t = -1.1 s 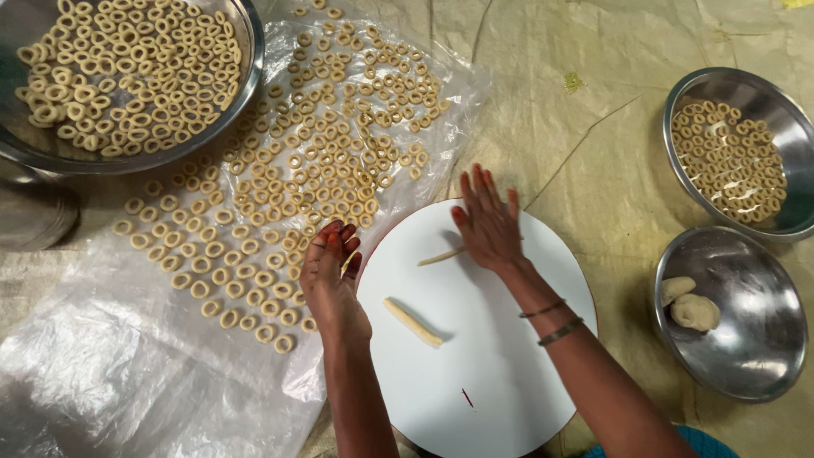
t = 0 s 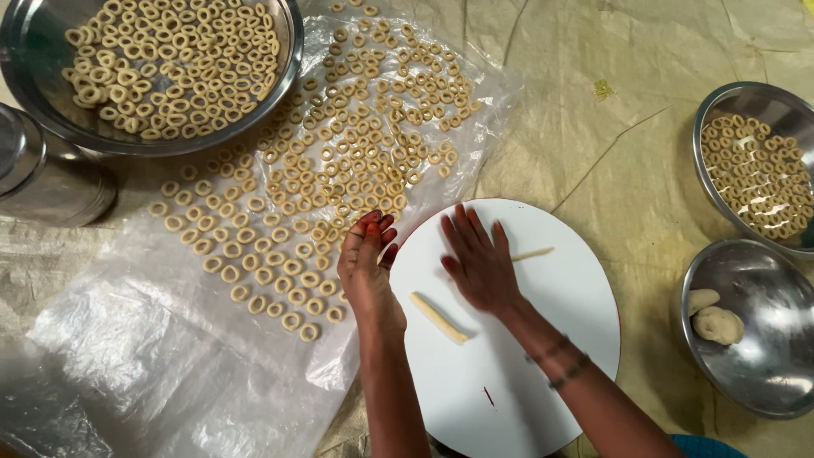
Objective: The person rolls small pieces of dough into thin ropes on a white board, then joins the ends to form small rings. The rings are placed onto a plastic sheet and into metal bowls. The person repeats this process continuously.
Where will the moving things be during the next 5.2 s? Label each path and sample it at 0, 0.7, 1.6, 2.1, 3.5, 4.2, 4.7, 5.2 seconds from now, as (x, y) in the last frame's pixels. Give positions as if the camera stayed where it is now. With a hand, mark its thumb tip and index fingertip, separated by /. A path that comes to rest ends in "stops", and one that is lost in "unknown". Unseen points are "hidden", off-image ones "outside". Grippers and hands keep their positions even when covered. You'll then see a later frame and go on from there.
thin dough rope: (502, 260) (497, 255) (497, 259) (500, 274) (505, 289) (503, 261) (502, 264) (517, 295)
right hand: (444, 257)/(448, 217) (422, 231)/(425, 192) (450, 220)/(455, 183) (453, 254)/(458, 216) (507, 255)/(510, 219) (443, 227)/(445, 190) (437, 240)/(442, 200) (463, 301)/(463, 259)

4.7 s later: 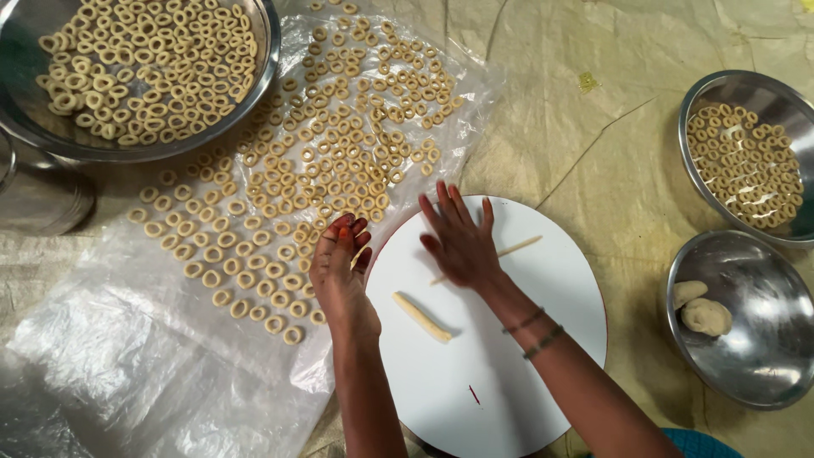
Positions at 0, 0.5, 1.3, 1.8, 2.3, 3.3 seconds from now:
thin dough rope: (486, 260) (501, 290) (494, 278) (477, 246) (495, 286) (485, 278)
right hand: (421, 236)/(425, 196) (447, 297)/(447, 255) (425, 303)/(418, 264) (422, 211)/(425, 174) (462, 294)/(462, 254) (486, 247)/(492, 210)

